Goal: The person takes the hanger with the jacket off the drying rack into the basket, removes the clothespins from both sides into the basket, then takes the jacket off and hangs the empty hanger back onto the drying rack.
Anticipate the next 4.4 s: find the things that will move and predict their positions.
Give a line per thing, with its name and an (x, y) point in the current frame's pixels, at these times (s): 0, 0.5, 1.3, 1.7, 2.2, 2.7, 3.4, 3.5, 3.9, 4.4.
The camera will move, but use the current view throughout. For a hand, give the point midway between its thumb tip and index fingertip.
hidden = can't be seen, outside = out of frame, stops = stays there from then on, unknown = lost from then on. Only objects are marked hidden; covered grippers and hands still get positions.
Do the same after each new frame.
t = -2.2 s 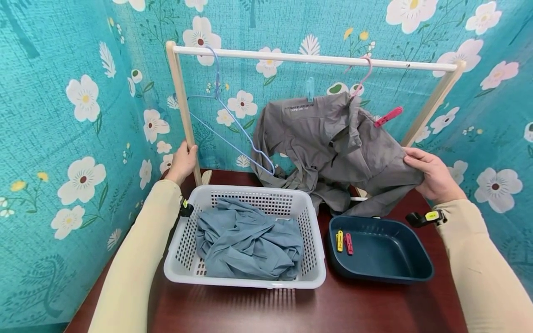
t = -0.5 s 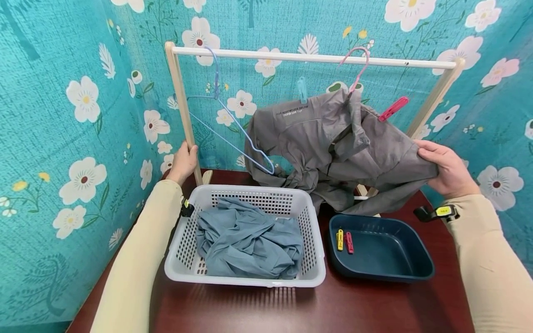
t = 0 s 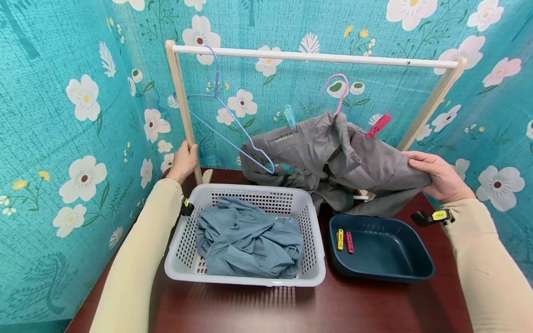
gray jacket: (335, 161) (335, 176) (327, 176) (309, 170) (301, 172) stops
pink hanger: (337, 114) (329, 138) (315, 139) (297, 132) (287, 137) (286, 139) (288, 139) stops
red clothespin: (379, 126) (371, 144) (361, 146) (340, 139) (329, 142) (326, 143) stops
light blue clothespin: (290, 117) (285, 147) (267, 151) (250, 139) (243, 144) (242, 147) (244, 148) stops
left hand: (199, 143) (198, 142) (199, 143) (199, 153) (231, 153) (241, 164) stops
right hand: (409, 158) (406, 171) (393, 169) (372, 165) (361, 166) (356, 167) (342, 145) (340, 140) (336, 135) (335, 137)

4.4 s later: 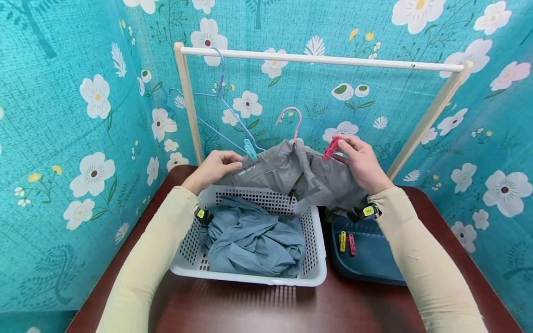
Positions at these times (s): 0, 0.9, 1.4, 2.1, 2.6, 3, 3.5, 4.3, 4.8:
gray jacket: (305, 174) (304, 172) (305, 169) (304, 168) (305, 168) (306, 168) (308, 170) (312, 171) (317, 174)
pink hanger: (296, 140) (291, 136) (289, 133) (288, 131) (288, 130) (289, 132) (292, 133) (297, 134) (304, 140)
red clothespin: (331, 147) (350, 158) (363, 185) (363, 220) (366, 236) (363, 243) (362, 246) stops
right hand: (339, 138) (357, 148) (368, 175) (367, 212) (368, 229) (366, 236) (365, 239) (368, 225) (354, 217)

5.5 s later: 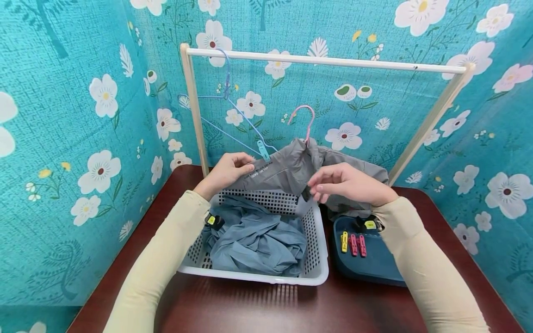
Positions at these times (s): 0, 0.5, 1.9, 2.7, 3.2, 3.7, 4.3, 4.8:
gray jacket: (306, 166) (311, 184) (305, 184) (312, 187) (315, 165) (317, 172) stops
pink hanger: (307, 141) (311, 140) (319, 145) (314, 143) (310, 139) stops
light blue clothespin: (263, 151) (266, 152) (274, 157) (286, 175) (309, 198) (335, 220) (365, 230) (372, 238)
right hand: (317, 187) (294, 164) (275, 148) (288, 164) (309, 190) (335, 212) (365, 220) (373, 230)

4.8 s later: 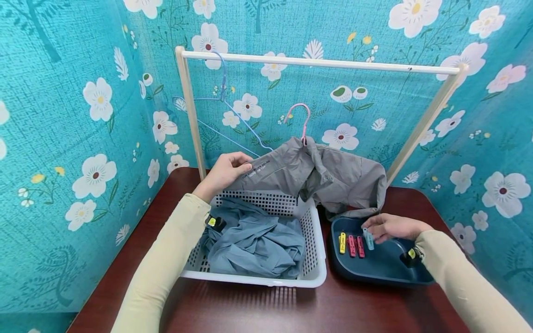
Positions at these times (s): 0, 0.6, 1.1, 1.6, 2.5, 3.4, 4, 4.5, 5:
pink hanger: (304, 141) (304, 141) (303, 140) (302, 140) (301, 141) (305, 143) (296, 148) (289, 149) (280, 146)
right hand: (370, 230) (372, 240) (372, 240) (375, 236) (359, 187) (336, 152) (336, 155) (341, 156) (348, 160)

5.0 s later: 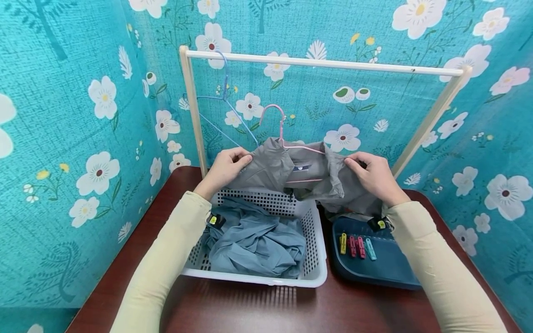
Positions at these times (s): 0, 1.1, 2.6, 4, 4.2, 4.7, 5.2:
pink hanger: (282, 146) (277, 147) (272, 150) (268, 152) (268, 151) (267, 151) (273, 154)
right hand: (350, 161) (341, 159) (355, 159) (358, 163) (361, 165) (359, 163) (355, 164)

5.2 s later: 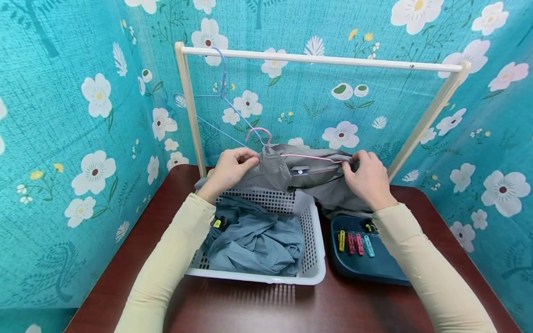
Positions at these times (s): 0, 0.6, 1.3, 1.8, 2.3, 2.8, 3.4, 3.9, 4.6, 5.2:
gray jacket: (304, 177) (304, 174) (302, 174) (297, 173) (285, 168) (279, 165) (283, 176) (291, 184) stops
pink hanger: (271, 152) (265, 149) (258, 142) (255, 135) (256, 131) (257, 126) (263, 137) (267, 148) (271, 152) (274, 155)
left hand: (263, 159) (262, 159) (256, 155) (256, 148) (256, 144) (256, 138) (260, 145) (261, 155) (259, 151) (263, 154)
right hand: (353, 161) (359, 159) (361, 157) (351, 164) (324, 177) (304, 195) (301, 202) (330, 170) (341, 173) (346, 176)

